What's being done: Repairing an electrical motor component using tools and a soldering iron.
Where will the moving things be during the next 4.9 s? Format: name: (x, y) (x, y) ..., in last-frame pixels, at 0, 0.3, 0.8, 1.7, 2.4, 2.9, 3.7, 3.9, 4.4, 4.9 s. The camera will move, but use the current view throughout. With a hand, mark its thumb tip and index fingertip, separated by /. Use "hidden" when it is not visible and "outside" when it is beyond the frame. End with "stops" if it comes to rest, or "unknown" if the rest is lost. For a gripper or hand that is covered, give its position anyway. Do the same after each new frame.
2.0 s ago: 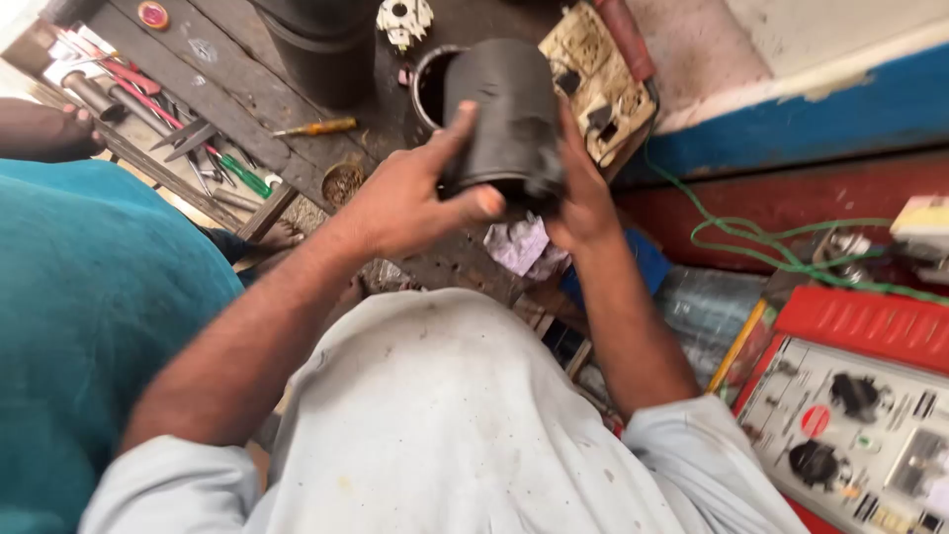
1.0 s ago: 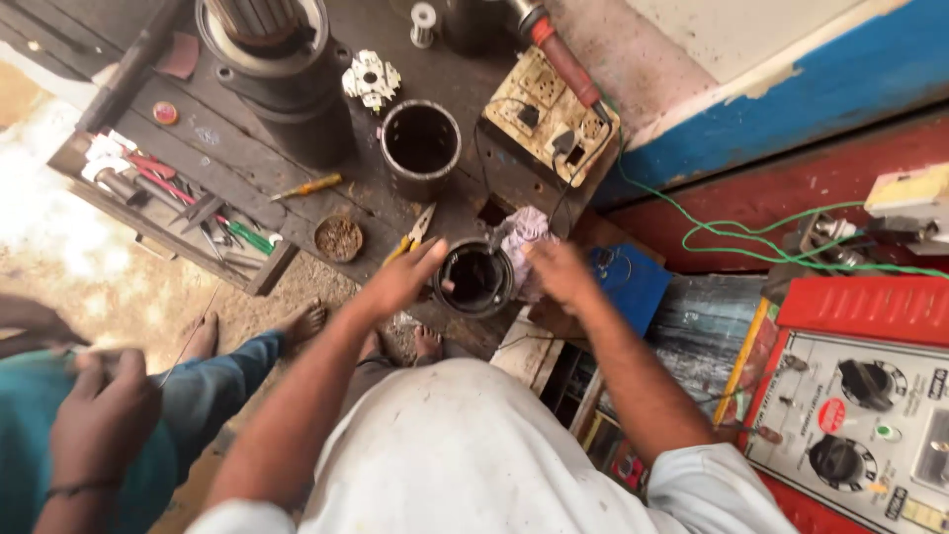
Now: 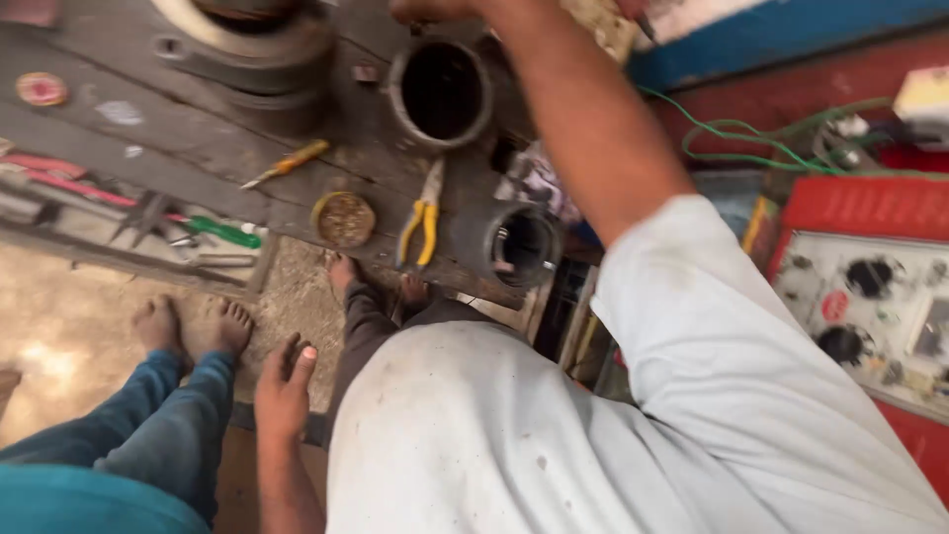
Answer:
round metal brush holder plate: (512, 148) (616, 229) (601, 335) (652, 346) (571, 328) (566, 321) (570, 317) (569, 319) (564, 325) (565, 326)
left hand: (317, 355)/(305, 341) (421, 343)/(410, 327) (522, 341)/(517, 322) (527, 263)/(526, 244) (496, 326)/(497, 290) (531, 341)/(527, 316) (540, 341)/(535, 328) (517, 324)/(509, 315) (537, 325)/(535, 309) (501, 308)/(497, 283)

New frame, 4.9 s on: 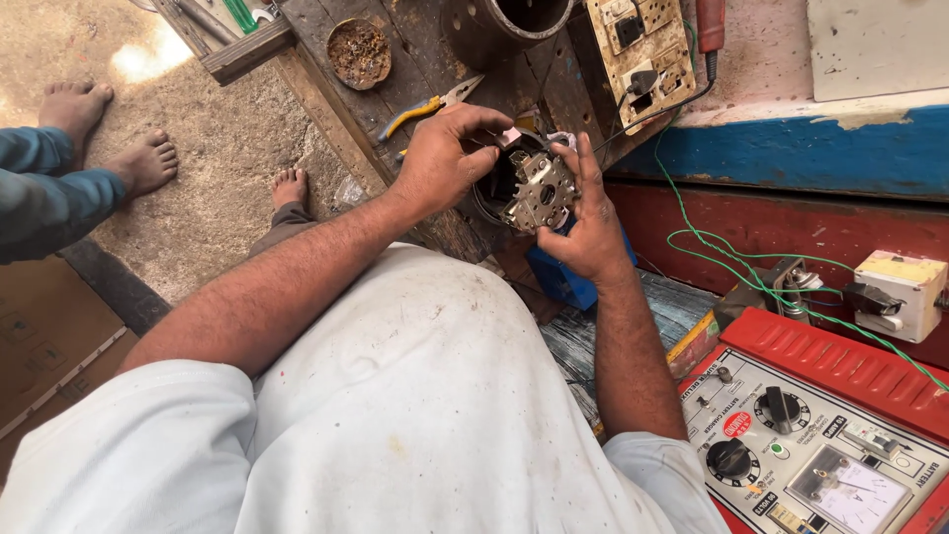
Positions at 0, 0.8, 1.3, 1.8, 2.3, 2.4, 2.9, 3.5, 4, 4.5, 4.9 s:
round metal brush holder plate: (541, 193) (547, 173) (551, 166) (556, 158) (554, 156) (554, 156) (552, 161) (554, 162) (560, 168) (558, 166) (551, 149)
left hand: (490, 152)/(502, 122) (511, 215)/(557, 129) (524, 205)/(559, 126) (540, 205)/(558, 120) (535, 200)/(558, 119) (533, 199)/(559, 120) (532, 200)/(554, 126) (541, 205)/(557, 128) (533, 212)/(572, 135) (535, 208)/(570, 128) (518, 188)/(566, 110)
right hand: (543, 231)/(585, 130) (549, 209)/(613, 117) (593, 234)/(601, 213) (542, 232)/(542, 210) (561, 235)/(557, 220) (577, 236)/(573, 222) (568, 226)/(565, 205) (568, 220)/(570, 192) (575, 229)/(573, 201) (585, 220)/(583, 192) (538, 231)/(538, 206)

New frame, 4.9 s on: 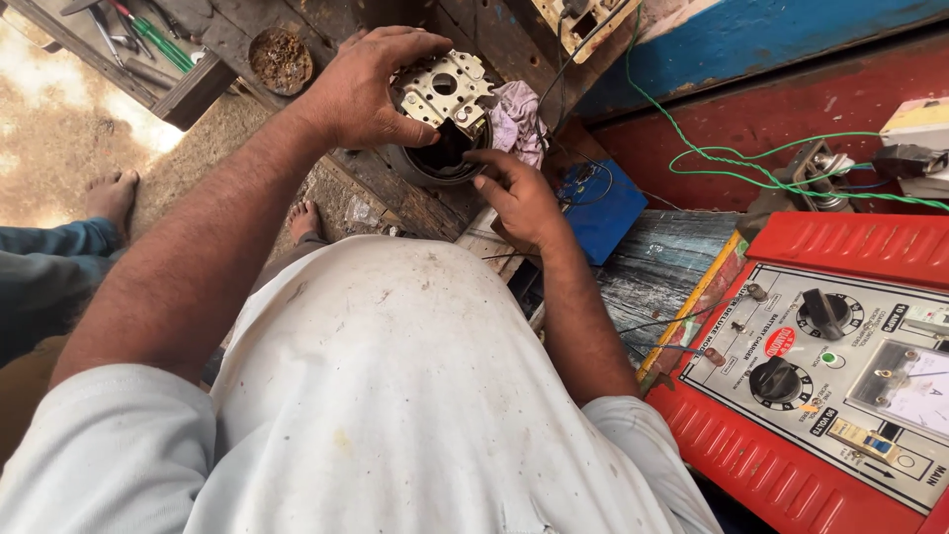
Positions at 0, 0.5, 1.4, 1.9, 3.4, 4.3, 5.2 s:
round metal brush holder plate: (445, 89) (461, 113) (461, 116) (457, 117) (468, 117) (469, 115) (460, 111)
left hand: (428, 142)/(443, 43) (441, 161)/(466, 71) (432, 161)/(459, 71) (436, 166)/(457, 69) (419, 160)/(475, 69) (415, 153)/(467, 66) (412, 149)/(458, 71)
right hand: (477, 180)/(470, 155) (463, 171)/(460, 165) (489, 140)/(484, 136) (482, 141)/(478, 139) (509, 153)/(496, 128) (504, 141)/(489, 121) (502, 133)/(485, 116)

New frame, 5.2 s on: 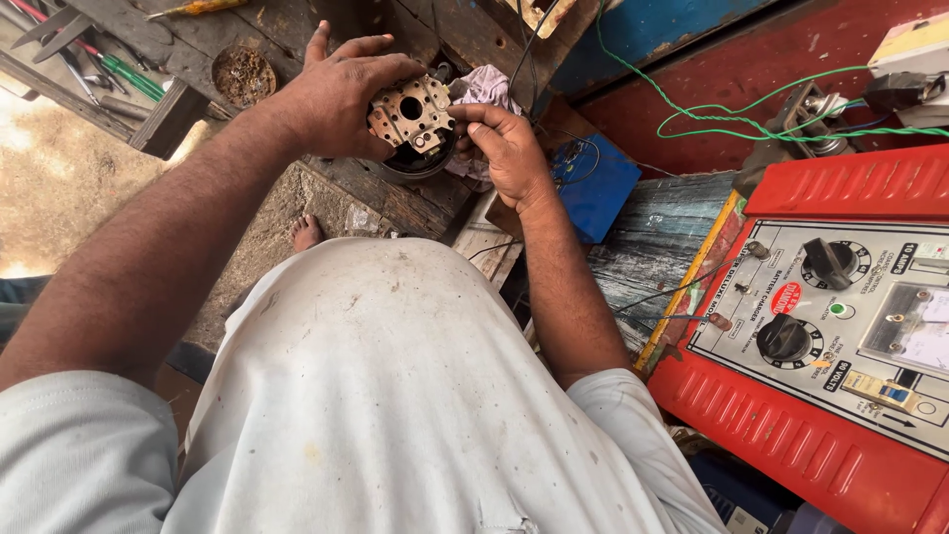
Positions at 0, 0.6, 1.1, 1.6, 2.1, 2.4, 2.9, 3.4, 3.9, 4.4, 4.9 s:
dark grey cylindrical motor housing with brush leads: (415, 156) (415, 156) (415, 156) (415, 156) (415, 156) (415, 156) (405, 157) (412, 168) outside outside outside
round metal brush holder plate: (411, 111) (410, 110) (410, 111) (344, 97) outside outside outside stops
left hand: (381, 154)/(417, 70) (381, 157)/(415, 68) (379, 158)/(417, 68) (324, 150)/(333, 29) outside outside (352, 186)/(323, 148) (390, 183)/(350, 136) outside outside (270, 49)/outside
right hand: (469, 128)/(451, 113) (469, 127)/(451, 113) (470, 128)/(450, 115) (477, 121)/(465, 94) (460, 135)/(459, 119) (474, 136)/(463, 130) (444, 97)/(435, 100) (456, 134)/(446, 124) outside (481, 1)/outside outside

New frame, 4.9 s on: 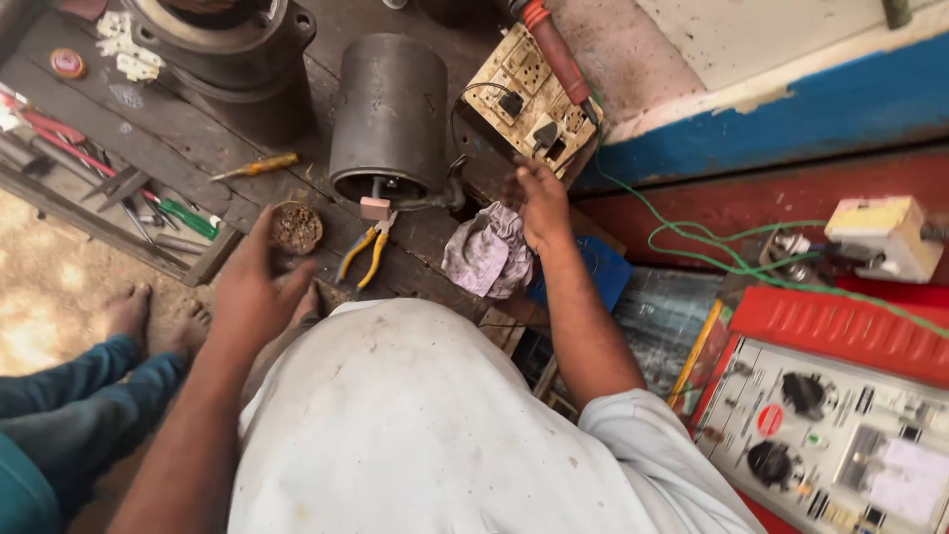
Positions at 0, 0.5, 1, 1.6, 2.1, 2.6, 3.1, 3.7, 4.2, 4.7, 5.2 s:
dark grey cylindrical motor housing with brush leads: (389, 122) (389, 122) (389, 122) (389, 122) (385, 147) (387, 152) (385, 151) (383, 150) (375, 153) (356, 163) (356, 163)
large red-handled soldering iron: (537, 19) (537, 19) (516, 20) (627, 325) (427, 407) (369, 405) (354, 410) (356, 407) (327, 401) (309, 405) (287, 419)
left hand: (314, 267)/(267, 206) (293, 346)/(254, 314) (287, 391)/(245, 361) (304, 204)/(293, 180) (389, 95)/(360, 57) (401, 103)/(371, 60) (402, 96)/(374, 56) (403, 92)/(373, 55) (391, 91)/(365, 48) (287, 299)/(291, 288) (291, 344)/(290, 339)
right hand: (519, 172)/(513, 162) (541, 81)/(524, 84) (568, 22)/(542, 23) (720, 333)/(723, 305) (565, 397)/(579, 360) (524, 395)/(539, 359) (511, 395)/(528, 357) (509, 396)/(525, 359) (505, 380)/(525, 333) (498, 375)/(520, 331) (491, 373)/(510, 327)

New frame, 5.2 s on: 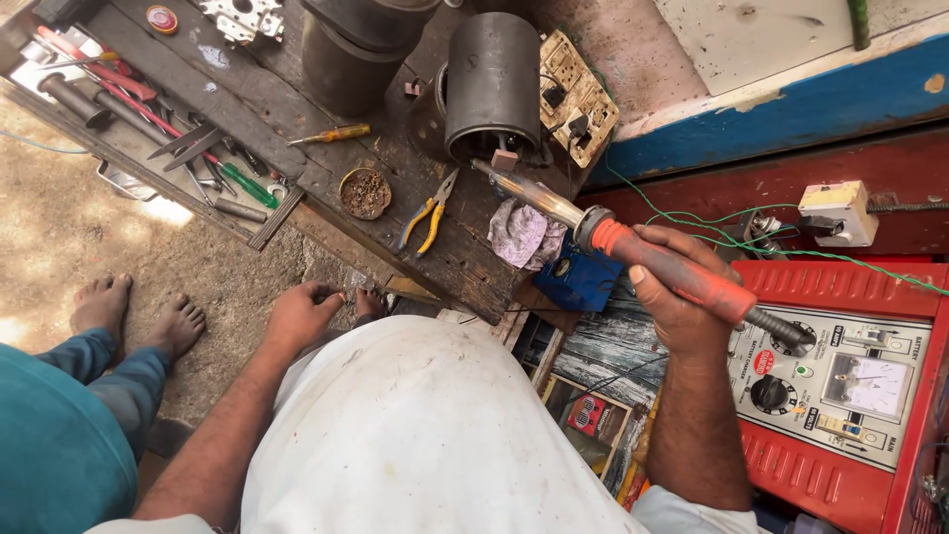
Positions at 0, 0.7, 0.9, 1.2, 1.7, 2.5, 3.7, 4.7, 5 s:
large red-handled soldering iron: (608, 237) (616, 244) (613, 244) (608, 257) (601, 266) stops
right hand: (634, 272)/(649, 233) (643, 278)/(659, 243) (640, 279)/(656, 242) (628, 296)/(645, 260) (621, 309)/(637, 275) (625, 312)/(641, 281) (635, 311)/(651, 280) stops

